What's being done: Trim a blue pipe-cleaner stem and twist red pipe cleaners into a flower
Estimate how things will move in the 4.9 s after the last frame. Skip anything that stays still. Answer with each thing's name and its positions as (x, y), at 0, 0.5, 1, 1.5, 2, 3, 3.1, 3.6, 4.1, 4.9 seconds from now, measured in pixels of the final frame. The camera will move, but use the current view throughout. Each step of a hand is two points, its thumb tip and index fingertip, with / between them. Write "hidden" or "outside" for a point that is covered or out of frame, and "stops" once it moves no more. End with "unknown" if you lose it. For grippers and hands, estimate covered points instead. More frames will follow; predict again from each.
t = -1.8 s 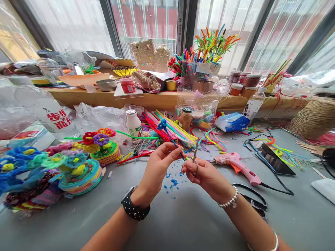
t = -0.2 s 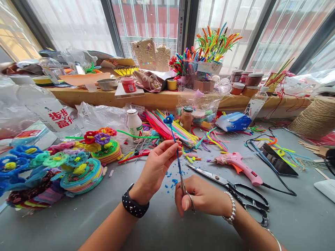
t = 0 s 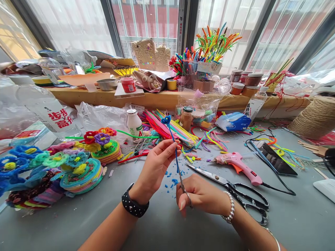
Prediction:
blue pipe-cleaner flower with stem: (172, 137) (168, 136) (168, 135) (168, 135) (165, 136) (167, 136) (168, 136) (166, 136) (166, 136) (171, 140)
small metal scissors: (183, 185) (185, 177) (181, 184) (181, 186) (180, 186) (181, 186) (182, 186) (181, 186) (182, 182) (181, 186)
left hand: (176, 145)/(176, 142) (171, 143)/(170, 140) (172, 143)/(171, 140) (171, 144)/(170, 141) (168, 143)/(167, 140) (171, 144)/(170, 141) (172, 144)/(170, 141) (171, 143)/(169, 140) (172, 144)/(169, 141) (176, 146)/(174, 143)
right hand: (177, 202)/(184, 220) (183, 191)/(183, 213) (180, 203)/(180, 217) (180, 207)/(182, 221) (179, 203)/(184, 221) (181, 201)/(180, 215) (179, 204)/(180, 215) (173, 202)/(184, 218) (181, 196)/(179, 215) (184, 206)/(179, 222)

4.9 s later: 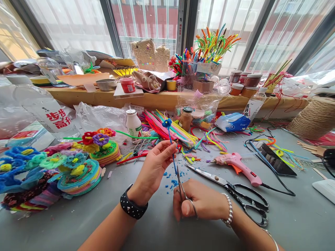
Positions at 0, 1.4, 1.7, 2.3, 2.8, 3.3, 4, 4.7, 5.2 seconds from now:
right hand: (184, 207)/(178, 223) (190, 216)/(180, 223) (187, 215)/(184, 222) (184, 213)/(184, 220) (182, 215)/(185, 221) (177, 214)/(188, 225) (184, 210)/(185, 227) (181, 207)/(184, 226) (177, 206)/(184, 223)

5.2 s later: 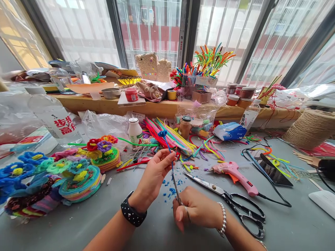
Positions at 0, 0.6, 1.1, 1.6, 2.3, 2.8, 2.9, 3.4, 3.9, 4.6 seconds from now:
blue pipe-cleaner flower with stem: (169, 149) (169, 148) (171, 148) (169, 147) (167, 146) (168, 146) (168, 145) (174, 149) (171, 151) (170, 159)
small metal scissors: (178, 196) (179, 197) (180, 197) (179, 196) (180, 193) (180, 193) (180, 192) (199, 176) (199, 178) (195, 179)
left hand: (174, 154)/(172, 153) (173, 153)/(172, 152) (174, 155)/(174, 154) (172, 153)/(172, 152) (170, 152)/(169, 151) (170, 152)/(171, 151) (170, 152)/(172, 151) (177, 157)/(177, 158) (174, 154)/(175, 154) (169, 151)/(170, 150)
right hand: (175, 213)/(182, 233) (171, 213)/(184, 228) (179, 211)/(183, 230) (172, 211)/(187, 230) (175, 211)/(179, 233) (179, 215)/(173, 227) (178, 216)/(173, 225) (180, 180)/(179, 190) (178, 185)/(182, 191) (175, 189)/(179, 192)

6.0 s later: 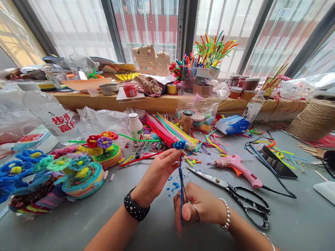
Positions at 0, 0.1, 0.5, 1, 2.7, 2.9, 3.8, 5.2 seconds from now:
small metal scissors: (185, 195) (184, 193) (186, 189) (185, 189) (179, 159) (180, 159) (182, 160) (183, 160)
black smartphone: (277, 163) (277, 163) (277, 163) (277, 163) hidden (267, 155) (277, 151) (280, 162)
left hand: (180, 152)/(183, 153) (179, 152)/(182, 153) (177, 150)/(181, 152) (182, 152)/(185, 155) (175, 147)/(179, 149) (176, 148)/(179, 150) (178, 148)/(180, 149) (180, 148)/(181, 149)
right hand: (184, 213)/(179, 234) (178, 210)/(183, 238) (186, 208)/(177, 229) (178, 207)/(183, 231) unknown

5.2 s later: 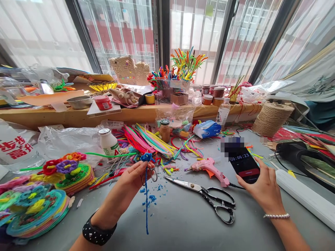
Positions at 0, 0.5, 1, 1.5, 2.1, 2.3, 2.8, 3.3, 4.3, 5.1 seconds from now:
black smartphone: (242, 161) (244, 170) (246, 175) (246, 173) (238, 162) (244, 158) (228, 156) (166, 177) (164, 181) (164, 180)
left hand: (149, 164)/(151, 164) (148, 163)/(150, 164) (145, 162)/(147, 163) (146, 162)/(150, 163) (146, 163)/(149, 164) (146, 163)/(149, 164) (150, 165)/(154, 165) (151, 166)/(155, 165) (151, 166)/(154, 166) (148, 165)/(154, 171)
right hand: (238, 174)/(256, 158) (241, 173)/(263, 165) (255, 177)/(247, 170) (244, 177)/(257, 163) (237, 171)/(251, 154) (242, 168)/(258, 151) (222, 168)/(242, 146) (159, 186)/(172, 154) (176, 167)/(165, 167) (171, 180)/(160, 178)

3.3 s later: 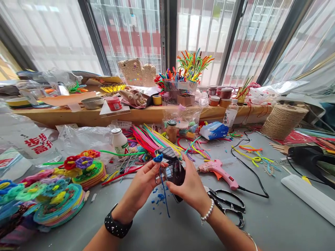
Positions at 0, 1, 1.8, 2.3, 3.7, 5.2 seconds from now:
blue pipe-cleaner flower with stem: (162, 181) (162, 182) (159, 185) (158, 185) (164, 191) (159, 186)
small metal scissors: (161, 174) (164, 172) (162, 178) (161, 178) (170, 187) (165, 180)
black smartphone: (175, 176) (174, 180) (174, 179) (173, 179) (175, 189) (171, 190)
left hand: (161, 164)/(165, 164) (161, 164)/(164, 165) (159, 164)/(164, 169) (158, 164)/(163, 169) (167, 171)/(171, 177) (162, 167)/(166, 171)
right hand: (169, 184)/(180, 154) (185, 166)/(173, 166) (180, 179)/(170, 177) (178, 194)/(172, 173) (185, 170)/(170, 172) (178, 190)/(169, 179)

